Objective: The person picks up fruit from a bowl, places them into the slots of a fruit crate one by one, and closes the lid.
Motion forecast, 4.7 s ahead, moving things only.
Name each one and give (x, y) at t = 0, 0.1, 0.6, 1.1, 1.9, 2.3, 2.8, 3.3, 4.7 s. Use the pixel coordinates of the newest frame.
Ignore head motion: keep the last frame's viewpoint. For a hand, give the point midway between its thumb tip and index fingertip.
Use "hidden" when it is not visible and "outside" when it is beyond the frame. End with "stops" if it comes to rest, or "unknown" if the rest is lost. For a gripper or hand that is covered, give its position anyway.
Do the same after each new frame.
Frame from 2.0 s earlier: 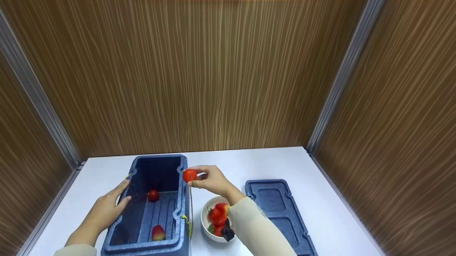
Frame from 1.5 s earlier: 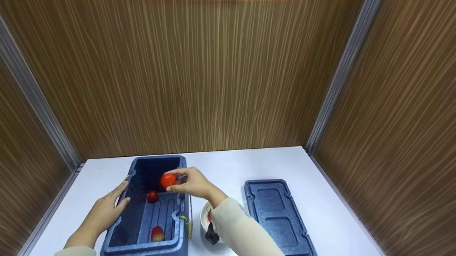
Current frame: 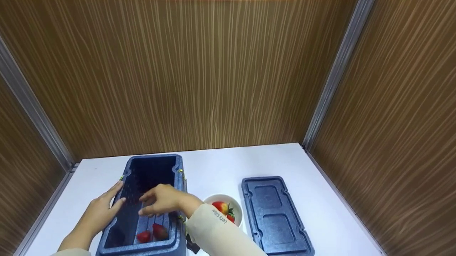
right hand: (144, 206) (143, 204) (143, 195) (160, 175) (193, 172) (206, 182) (215, 194) (221, 205) (217, 219)

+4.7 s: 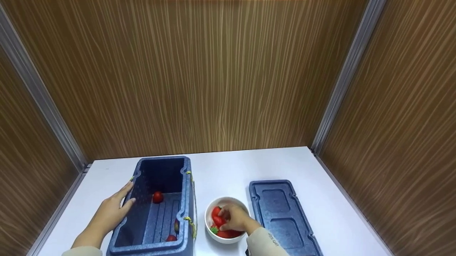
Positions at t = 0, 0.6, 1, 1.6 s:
long red strawberry: (220, 221) (218, 217) (215, 205) hidden
right hand: (224, 221) (223, 217) (220, 204) unknown

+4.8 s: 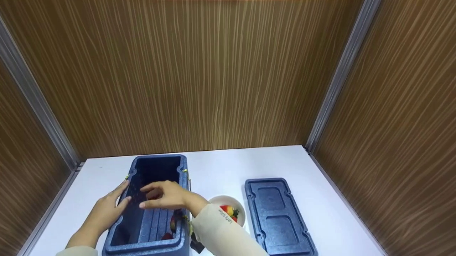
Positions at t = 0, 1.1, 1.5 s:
right hand: (146, 196) (183, 160) unknown

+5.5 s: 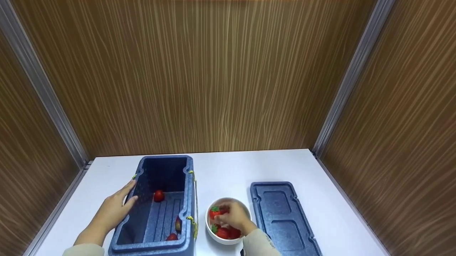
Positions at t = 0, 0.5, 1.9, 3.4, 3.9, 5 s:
red strawberry with green leaves: (215, 213) (215, 198) (187, 171) (148, 214) (168, 195) (168, 195)
right hand: (220, 212) (220, 196) (194, 171) (156, 209) (151, 210) (176, 173)

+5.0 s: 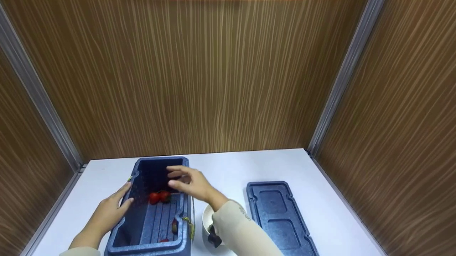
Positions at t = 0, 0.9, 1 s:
right hand: (172, 174) (214, 176) unknown

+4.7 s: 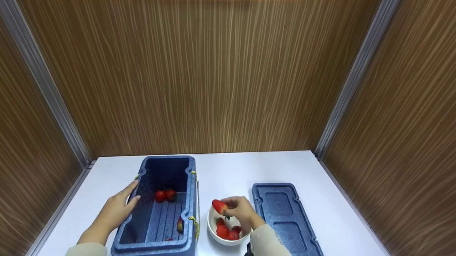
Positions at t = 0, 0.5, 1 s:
large red and yellow strawberry: (220, 207) (218, 192) hidden
right hand: (225, 206) (222, 189) unknown

